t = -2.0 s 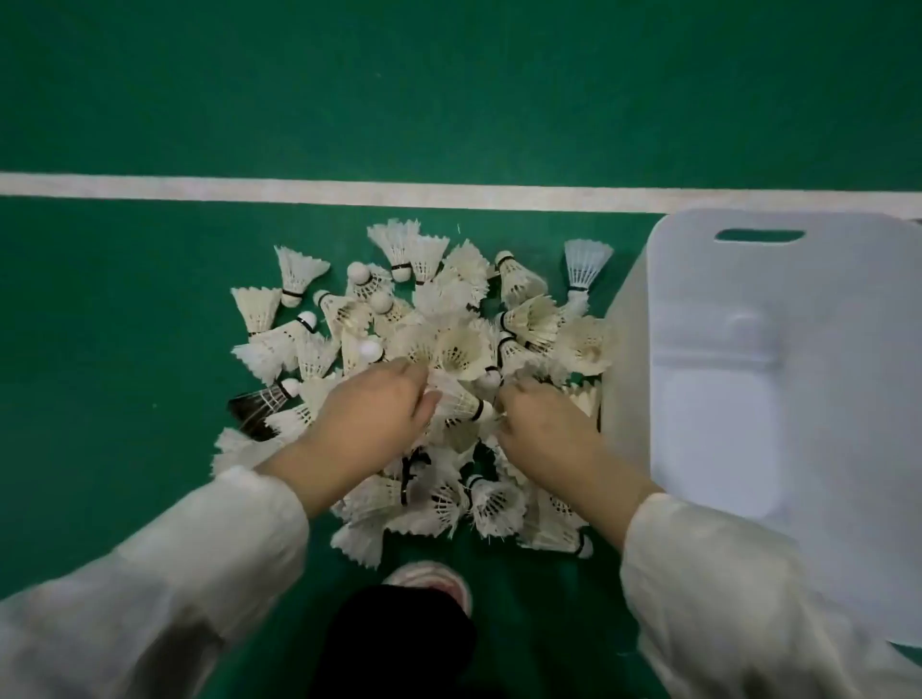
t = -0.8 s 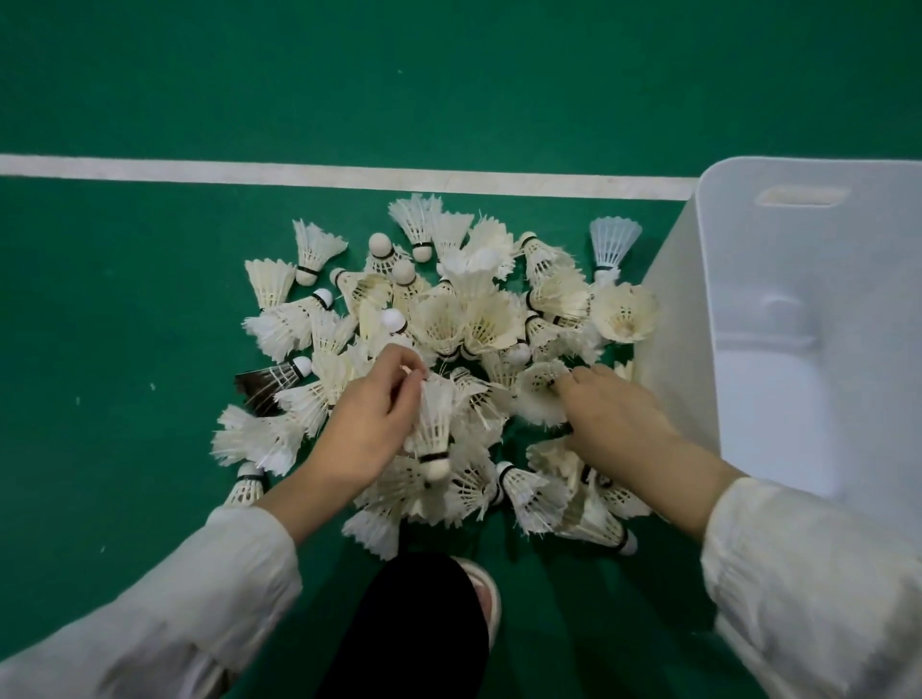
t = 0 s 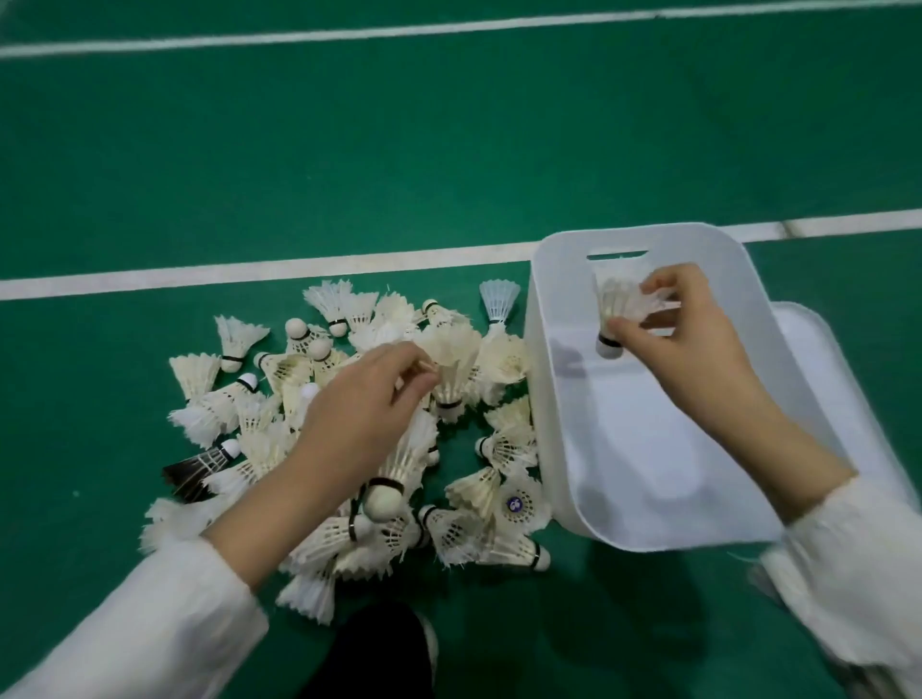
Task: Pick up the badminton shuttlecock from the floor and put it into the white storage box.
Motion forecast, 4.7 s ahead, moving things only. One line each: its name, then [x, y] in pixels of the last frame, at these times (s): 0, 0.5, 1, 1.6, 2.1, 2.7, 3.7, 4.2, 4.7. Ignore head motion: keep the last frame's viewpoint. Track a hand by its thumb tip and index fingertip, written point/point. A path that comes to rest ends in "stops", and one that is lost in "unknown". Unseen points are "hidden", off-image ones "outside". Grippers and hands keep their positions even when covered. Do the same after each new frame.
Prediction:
white feather shuttlecock: [621, 313] [568, 353] [564, 352] stops
white feather shuttlecock: [399, 468] [428, 488] [453, 470] [484, 366] [513, 375] [596, 295] [626, 326] [636, 336] [636, 336]
cream feather shuttlecock: [452, 368] [493, 383] [522, 361] [626, 354] [597, 343] stops
white feather shuttlecock: hidden hidden hidden hidden hidden hidden [433, 443] [314, 492] [312, 494]
left hand: [438, 370]/[438, 373] [483, 385]/[484, 391] [516, 369]/[515, 369] [501, 366]/[484, 376] [518, 386]/[505, 379] [483, 377]/[491, 345] [437, 465]/[425, 469] [318, 455]/[305, 482] [348, 426]/[353, 424]
right hand: [607, 319]/[638, 291] [566, 358]/[572, 322] [542, 383]/[524, 321] [637, 349]/[638, 361] [614, 337]/[616, 292] [622, 305]/[625, 313] [558, 351]/[546, 348] [408, 446]/[393, 409] [396, 482]/[400, 455]

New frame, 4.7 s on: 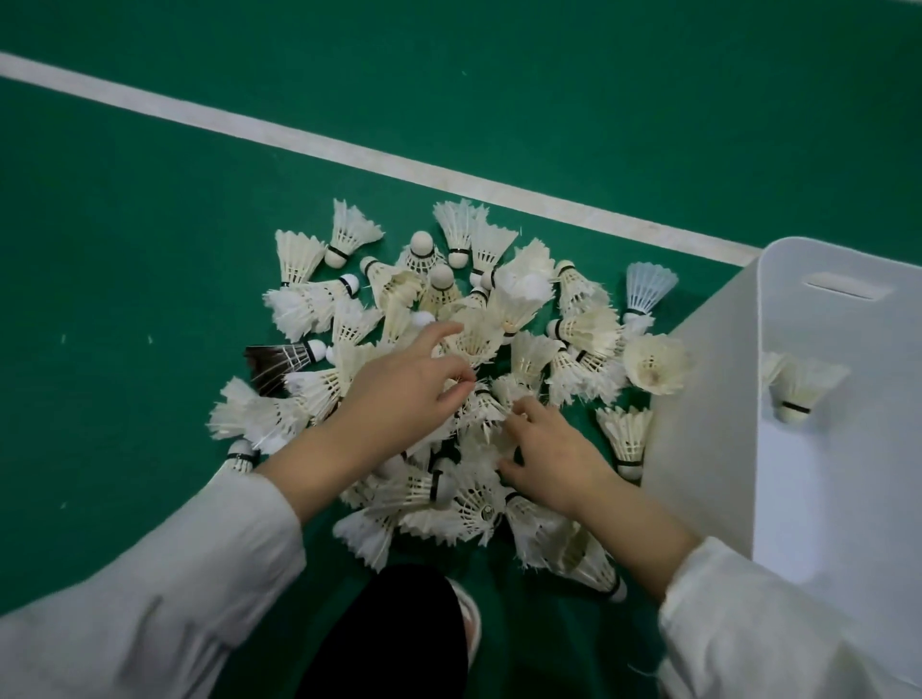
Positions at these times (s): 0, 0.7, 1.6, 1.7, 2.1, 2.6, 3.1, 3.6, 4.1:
white feather shuttlecock: [433, 448] [432, 452] [523, 509] [507, 509] [468, 477] [644, 463] [780, 505] [763, 518] [763, 483]
white feather shuttlecock: [511, 396] [648, 342] [678, 279] [642, 295] [613, 290] [900, 413] [842, 392] stops
white feather shuttlecock: [473, 334] [508, 359] [597, 434] [581, 441] [546, 392] [708, 389] [820, 416] [818, 430] [796, 411]
left hand: [476, 380]/[474, 377] [520, 347]/[521, 316] [627, 424]/[634, 423] [615, 423]/[616, 418] [555, 396]/[554, 397] [763, 392]/[756, 380] outside [899, 453]/[881, 441] [848, 417]/[804, 391]
right hand: [495, 455]/[500, 424] [666, 352]/[673, 370] [733, 286]/[702, 308] [692, 294]/[677, 319] [657, 298]/[632, 308] outside/[918, 442] [838, 427]/[838, 429] [911, 415]/outside [861, 422]/[861, 437]

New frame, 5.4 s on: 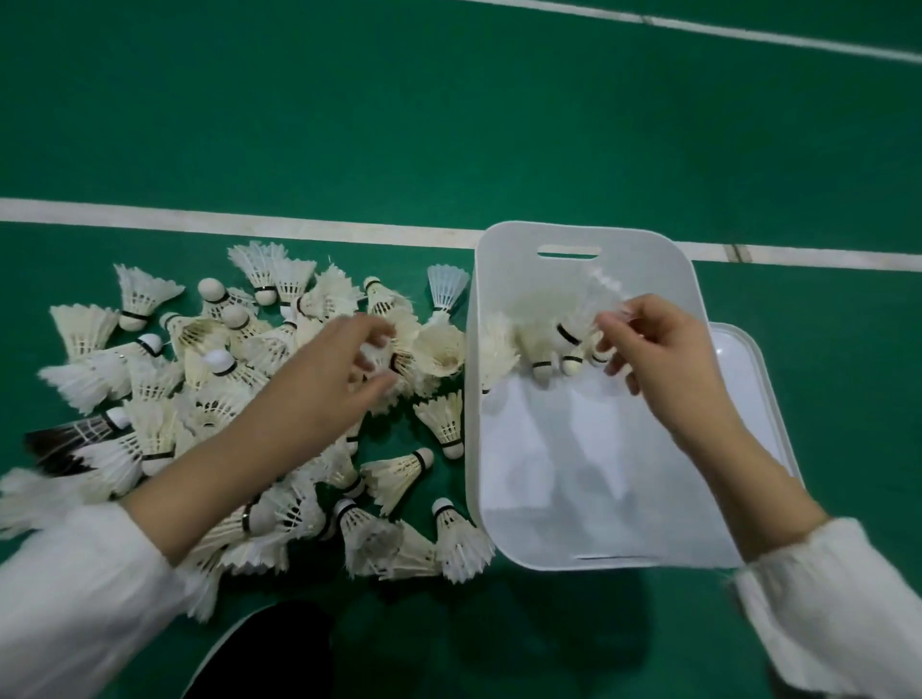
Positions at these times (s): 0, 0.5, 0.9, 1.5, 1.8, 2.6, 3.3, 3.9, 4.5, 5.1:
white feather shuttlecock: [588, 310] [519, 366] [520, 363] hidden hidden hidden hidden hidden hidden hidden
cream feather shuttlecock: [395, 477] [406, 463] [391, 442] [174, 469] [140, 498] [171, 450] [466, 467] [476, 485] [515, 419] [528, 385]
white feather shuttlecock: hidden [369, 357] [369, 357] [354, 355] [308, 357] [349, 303] [580, 377] [575, 368] [571, 360] [571, 360]
white feather shuttlecock: hidden hidden hidden hidden [208, 408] [247, 332] [554, 384] [548, 397] [623, 372] [617, 379]
left hand: [400, 368]/[398, 328] [402, 462]/[381, 458] [371, 435]/[373, 443] [170, 393]/[184, 410] [178, 406]/[187, 389] [221, 332]/[220, 341] [558, 375]/[542, 379] [557, 396]/[544, 396] [516, 385]/[532, 353] [511, 384]/[512, 374]
right hand: [596, 315]/[602, 333] [524, 373]/[526, 391] [540, 357]/[538, 339] [358, 362]/[353, 325] [308, 350]/[316, 363] [336, 289]/[338, 292] [601, 382]/[586, 391] [639, 368]/[594, 345] [645, 384]/[641, 391] [567, 383]/[566, 314]

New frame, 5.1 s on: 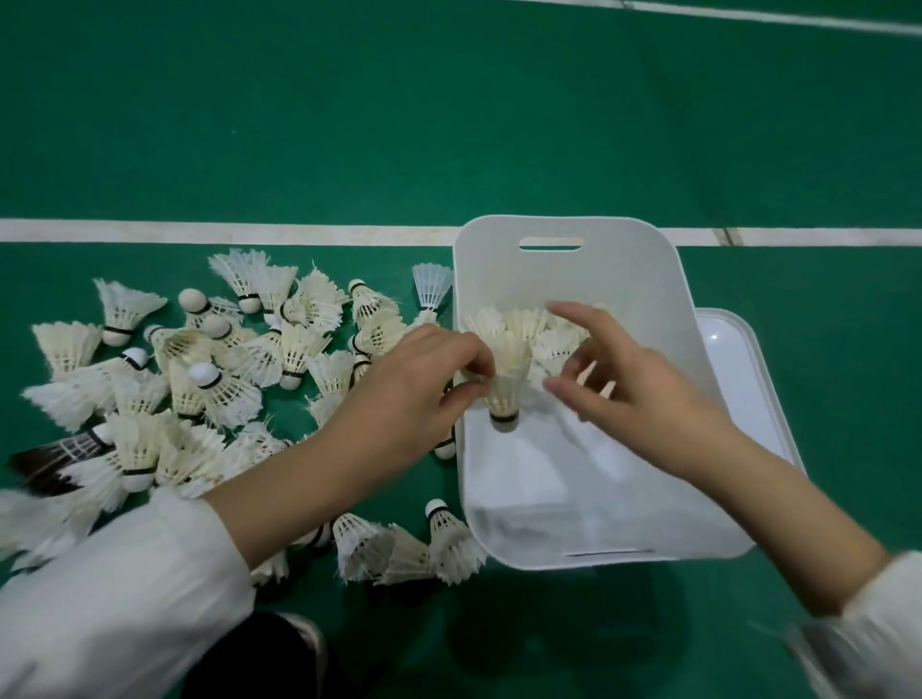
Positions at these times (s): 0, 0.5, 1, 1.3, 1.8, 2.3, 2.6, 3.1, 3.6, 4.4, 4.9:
white feather shuttlecock: hidden hidden hidden [233, 456] [229, 446] [194, 443] [177, 488] [83, 543] [46, 555] hidden hidden
white feather shuttlecock: hidden hidden hidden [287, 463] [300, 440] [275, 433] [256, 432] [237, 435] [264, 377] [545, 392] [539, 401]
cream feather shuttlecock: hidden [141, 442] [141, 442] [141, 442] [141, 442] [141, 442] [141, 442] [143, 439] [193, 375] [499, 387] [506, 399]
left hand: [487, 382]/[487, 372] [336, 392]/[346, 377] [272, 420]/[282, 405] [215, 439]/[226, 425] [247, 468]/[244, 434] [170, 432]/[173, 452] [156, 477]/[149, 488] [106, 435]/[102, 384] [146, 397]/[161, 395] [489, 403]/[490, 397] [499, 415]/[494, 411]
right hand: [543, 377]/[540, 307] [498, 404]/[507, 418] [483, 406]/[489, 364] [297, 382]/[292, 378] [307, 453]/[313, 456] [279, 440]/[288, 449] [271, 444]/[266, 449] [256, 445]/[250, 451] [293, 392]/[280, 387] [554, 402]/[548, 406] [540, 414]/[521, 412]

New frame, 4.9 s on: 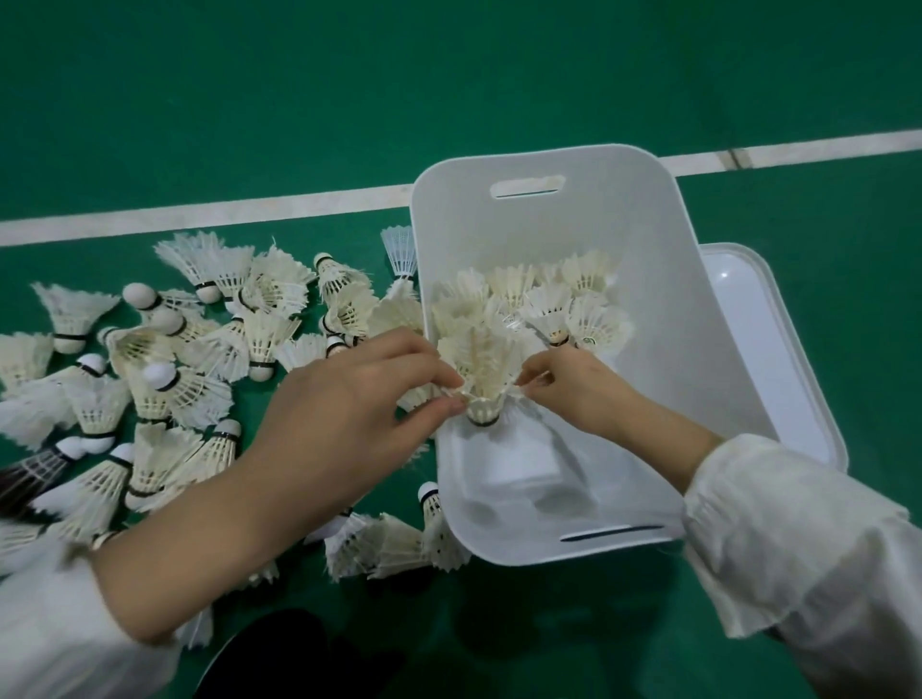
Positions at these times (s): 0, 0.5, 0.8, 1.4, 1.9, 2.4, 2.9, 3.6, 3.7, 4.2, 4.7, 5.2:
white feather shuttlecock: hidden hidden [338, 524] [393, 442] [439, 356] [445, 382] [576, 335] [558, 361] [544, 365] hidden hidden hidden
white feather shuttlecock: [530, 368] [532, 380] [550, 413] stops
cream feather shuttlecock: [484, 372] [481, 377] [493, 373] [520, 361] [520, 355] [516, 354] stops
white feather shuttlecock: [350, 546] [350, 546] [350, 546] [350, 546] [350, 546] [350, 546] [350, 546] [366, 539] [364, 532] [283, 491] [280, 422] [305, 427]
white feather shuttlecock: [189, 392] [189, 392] [189, 392] [189, 392] [189, 392] [189, 392] [189, 392] [189, 392] [189, 392] [189, 392] [198, 396] [231, 414]
left hand: [469, 395]/[468, 388] [467, 404]/[464, 393] [477, 392]/[477, 382] [455, 366]/[428, 373] [420, 377]/[424, 377] [434, 363]/[435, 354] [374, 473]/[368, 468] [356, 522]/[372, 486] [347, 509]/[365, 475] [265, 477]/[278, 453] [145, 406]/[152, 341] [195, 427]/[162, 427]
right hand: [533, 381]/[513, 380] [526, 386]/[515, 369] [567, 343]/[545, 305] [549, 360]/[543, 346] [520, 378]/[512, 365] [436, 390]/[415, 359] [578, 355]/[587, 356] [570, 365]/[564, 322] [560, 342]/[555, 317] [272, 525]/[273, 484] [264, 449]/[276, 453] [305, 447]/[307, 461]

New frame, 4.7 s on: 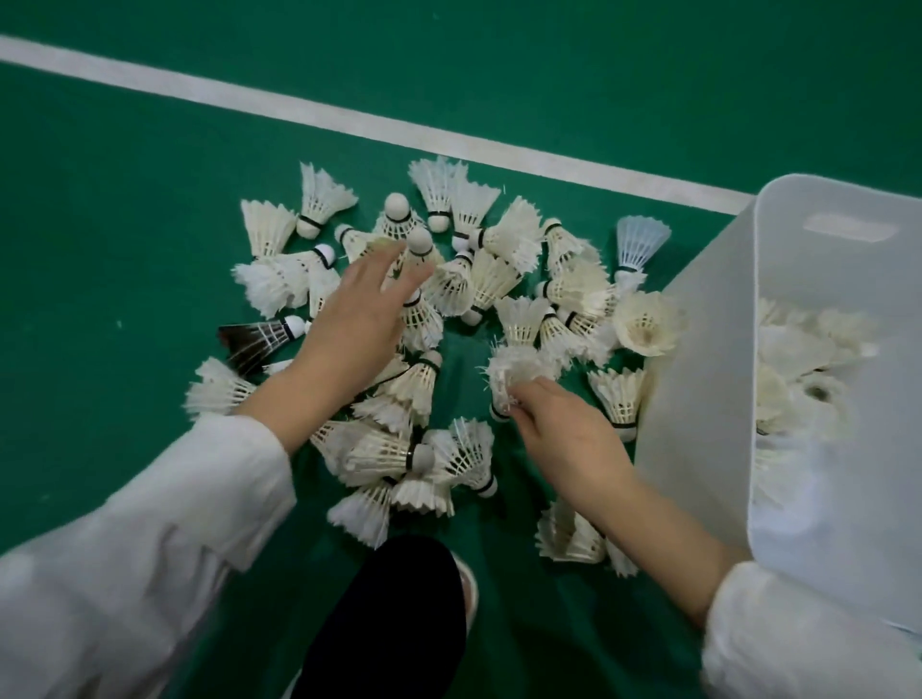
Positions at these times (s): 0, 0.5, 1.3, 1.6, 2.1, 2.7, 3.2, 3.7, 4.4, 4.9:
white feather shuttlecock: [516, 378] [537, 389] [567, 386] [588, 353] [787, 276] [874, 449] [890, 457] [889, 458] [887, 460] hidden
white feather shuttlecock: [418, 320] [459, 350] [461, 387] [477, 387] [512, 394] [682, 511] [680, 524] [677, 531] [738, 430] [766, 430]
white feather shuttlecock: [520, 319] [520, 319] [520, 319] [520, 331] [633, 277] [891, 436] [887, 451] [863, 443] [718, 435] [877, 493]
left hand: [396, 316]/[425, 259] [461, 357]/[429, 346] [500, 303]/[488, 285] [512, 316]/[502, 316] [621, 288]/[608, 286] outside/[858, 441] [908, 472]/[859, 459] [908, 487]/[877, 444] [814, 482]/[778, 479] [847, 474]/[801, 463]
right hand: [510, 400]/[509, 406] [539, 411]/[545, 426] [565, 397]/[559, 410] [577, 359]/[574, 382] [807, 266]/[785, 275] [892, 476]/[878, 483] [907, 467]/[898, 435] [884, 464]/[868, 459] [756, 445]/[748, 444] [859, 474]/[855, 378]

